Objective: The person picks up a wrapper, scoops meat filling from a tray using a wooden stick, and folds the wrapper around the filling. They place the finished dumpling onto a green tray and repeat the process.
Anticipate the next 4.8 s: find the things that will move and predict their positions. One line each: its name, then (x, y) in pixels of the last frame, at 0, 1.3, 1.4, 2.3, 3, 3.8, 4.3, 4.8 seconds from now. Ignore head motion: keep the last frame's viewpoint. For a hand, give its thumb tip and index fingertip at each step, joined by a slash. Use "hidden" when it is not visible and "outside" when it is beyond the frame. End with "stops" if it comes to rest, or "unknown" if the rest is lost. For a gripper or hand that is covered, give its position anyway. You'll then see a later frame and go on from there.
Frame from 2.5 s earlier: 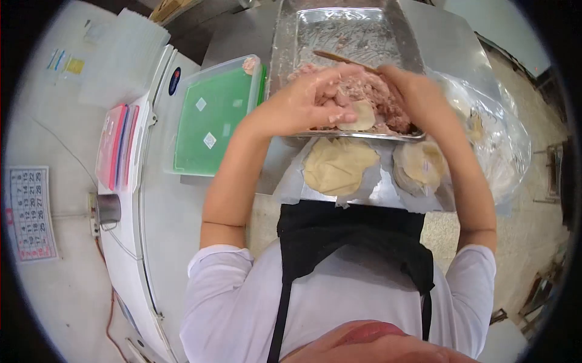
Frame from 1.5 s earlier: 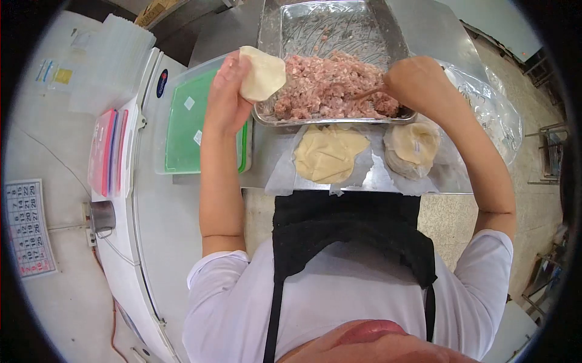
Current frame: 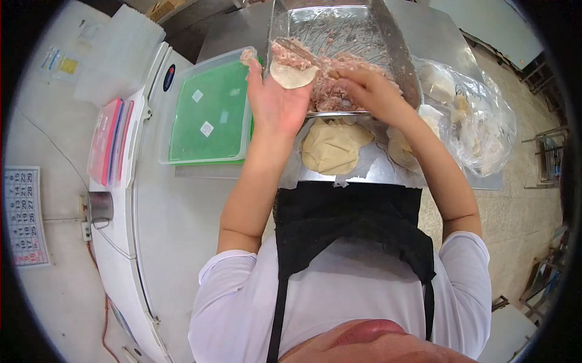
wooden spatula stick: (314, 60) (315, 82) (311, 77) (349, 71) (353, 56) (354, 51) (336, 85) (320, 80)
dumpling wrapper: (293, 69) (244, 84) (263, 82) (293, 78) (288, 77) (228, 67) (236, 59) (234, 61)
left hand: (252, 58)/(286, 44) (261, 85)/(244, 57) (280, 89)/(275, 63) (315, 86)/(308, 61) (309, 83)/(302, 58) (234, 67)/(212, 45) (239, 68)/(229, 36) (333, 149)/(334, 136)
right hand: (341, 79)/(335, 72) (336, 87)/(341, 98) (340, 80)/(340, 88) (384, 82)/(379, 74) (384, 69)/(379, 60) (382, 71)/(376, 73) (363, 82)/(365, 78) (349, 74)/(350, 73)

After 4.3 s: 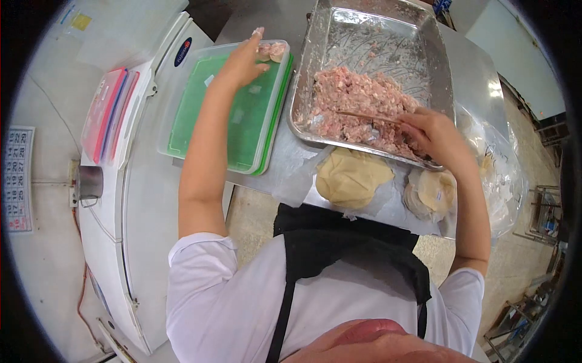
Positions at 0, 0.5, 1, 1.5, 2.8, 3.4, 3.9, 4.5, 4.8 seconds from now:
wooden spatula stick: (375, 118) (360, 108) (354, 106) (349, 105) (370, 105) (362, 107) (373, 137) (419, 112) (385, 124)
dumpling wrapper: hidden (352, 174) (339, 171) (339, 177) (337, 89) (318, 86) (341, 130) (339, 116) (328, 116)
left hand: (266, 63)/(262, 24) (353, 186)/(358, 174) (334, 163)/(337, 159) (335, 188)/(343, 179) (289, 62)/(337, 55) (276, 53)/(313, 50) (361, 144)/(378, 110) (360, 137)/(358, 94) (353, 136)/(355, 98)
right hand: (405, 125)/(407, 119) (394, 112)/(395, 111) (360, 141)/(363, 136) (372, 118)/(373, 115) (399, 137)/(395, 119) (403, 131)/(399, 115) (411, 163)/(405, 140) (452, 143)/(447, 129) (419, 152)/(414, 133)

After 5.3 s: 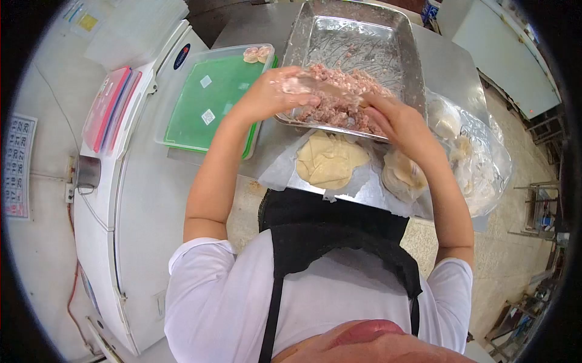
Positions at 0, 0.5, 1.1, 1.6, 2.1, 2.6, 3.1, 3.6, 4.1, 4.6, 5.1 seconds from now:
wooden spatula stick: (338, 93) (363, 89) (360, 105) (346, 113) (331, 121) (323, 110) (345, 75) (317, 78) (340, 91) (338, 99) (350, 118)
dumpling wrapper: (291, 86) (229, 59) (239, 58) stops
dumpling wrapper: hidden hidden hidden (321, 151) (303, 151) (311, 155) (316, 63) (295, 72) (292, 82) (310, 87) (324, 101)
left hand: (311, 103)/(307, 76) (234, 62)/(224, 42) (244, 57)/(238, 32) (322, 156)/(325, 143) (306, 146)/(302, 140) (310, 145)/(314, 144) (276, 43)/(318, 37) (256, 47)/(295, 48) (315, 92)/(315, 56) (328, 99)/(327, 78) (338, 124)/(339, 84)
right hand: (371, 110)/(367, 96) (387, 108)/(380, 106) (390, 104)/(394, 100) (359, 114)/(371, 114) (344, 122)/(352, 124) (341, 112)/(347, 119) (366, 96)/(363, 98) (349, 99)/(347, 84) (370, 111)/(367, 104) (372, 113)/(369, 99) (377, 151)/(378, 137)

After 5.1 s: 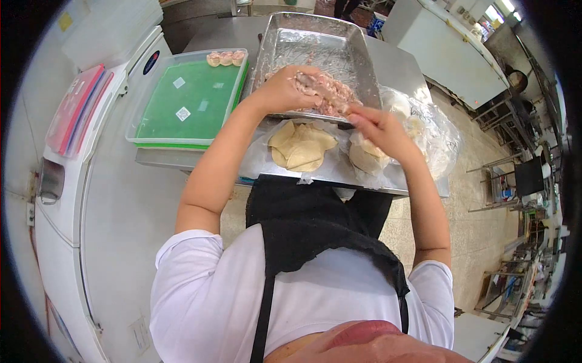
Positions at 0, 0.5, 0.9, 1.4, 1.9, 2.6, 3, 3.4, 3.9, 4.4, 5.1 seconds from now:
wooden spatula stick: (327, 96) (343, 99) (352, 94) (330, 78) (340, 66) (314, 85) (310, 88) (306, 92) (300, 96) (303, 110) (361, 74)
dumpling wrapper: (306, 84) (297, 78) (318, 87) (282, 75) (192, 59) (202, 60) stops
dumpling wrapper: hidden hidden hidden hidden hidden hidden (285, 133) (282, 132) (282, 125) (245, 79) (328, 89)
dumpling wrapper: hidden hidden hidden hidden hidden hidden hidden hidden hidden (265, 102) (324, 129)
left hand: (318, 101)/(316, 72) (311, 92)/(302, 63) (322, 103)/(324, 84) (298, 83)/(290, 67) (199, 64)/(191, 48) (233, 58)/(234, 39) (278, 135)/(280, 127) (277, 128)/(276, 122) (277, 121)/(275, 116) (242, 78)/(243, 72) (324, 80)/(325, 79)
right hand: (353, 118)/(350, 111) (371, 107)/(370, 102) (377, 108)/(375, 100) (350, 92)/(346, 83) (354, 85)/(347, 85) (341, 82)/(333, 79) (320, 103)/(321, 103) (311, 101)/(312, 101) (319, 90)/(323, 90) (318, 107)/(329, 108) (364, 81)/(351, 87)

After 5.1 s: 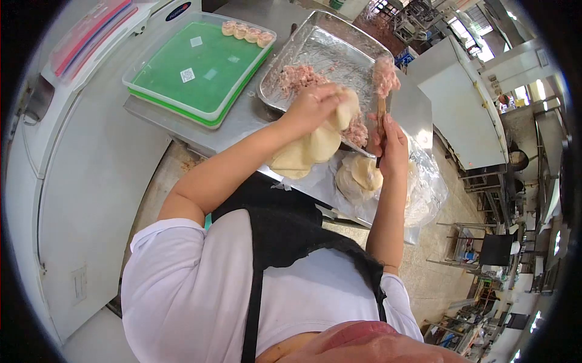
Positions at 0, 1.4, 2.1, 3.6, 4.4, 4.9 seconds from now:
wooden spatula stick: (382, 104) (352, 97) (375, 99) (355, 105) (355, 102) (359, 112)
dumpling wrapper: (344, 107) (322, 71) (345, 78) (318, 87) (321, 93) (333, 94)
dumpling wrapper: (323, 143) (315, 156) stops
left hand: (345, 97)/(345, 96) (287, 40)/(321, 49) (347, 88)/(355, 50) (328, 109)/(326, 96) (329, 117)/(335, 93) (339, 116)/(346, 90)
right hand: (382, 113)/(367, 113) (370, 119)/(372, 109) (392, 127)/(385, 121) (371, 131)/(371, 118) (378, 132)/(378, 122) (383, 137)/(380, 125)

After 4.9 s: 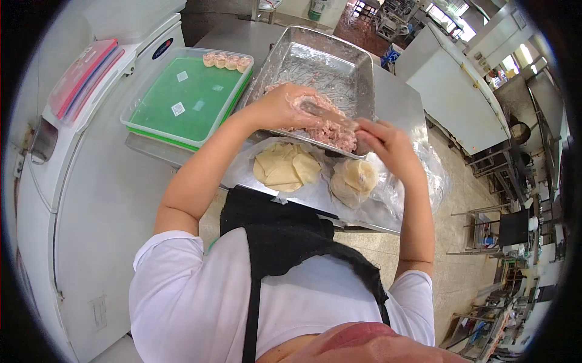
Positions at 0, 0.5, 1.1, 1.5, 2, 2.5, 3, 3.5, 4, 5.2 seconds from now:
wooden spatula stick: (333, 117) (326, 104) (343, 95) (351, 99) (325, 119) (313, 131) (309, 113) (297, 132) (317, 120) (299, 133)
dumpling wrapper: (305, 105) (298, 91) (193, 55) (202, 56) stops
dumpling wrapper: (306, 168) (306, 168) (306, 168) (306, 168) (306, 168) (306, 168) (306, 166) (290, 164) (274, 169) (246, 81)
left hand: (315, 124)/(319, 99) (310, 109)/(308, 92) (196, 62)/(189, 47) (201, 61)/(196, 37) (210, 49)/(211, 30) (291, 170)/(300, 160) (303, 156)/(300, 151) (277, 159)/(284, 152) (265, 164)/(274, 156) (213, 70)/(241, 61)
right hand: (360, 136)/(356, 125) (355, 121)/(352, 111) (357, 118)/(351, 115) (362, 121)/(355, 116) (350, 123)/(347, 118) (337, 130)/(337, 130) (326, 120)/(331, 120) (314, 131)/(322, 130) (329, 118)/(337, 121) (320, 129)/(331, 134)

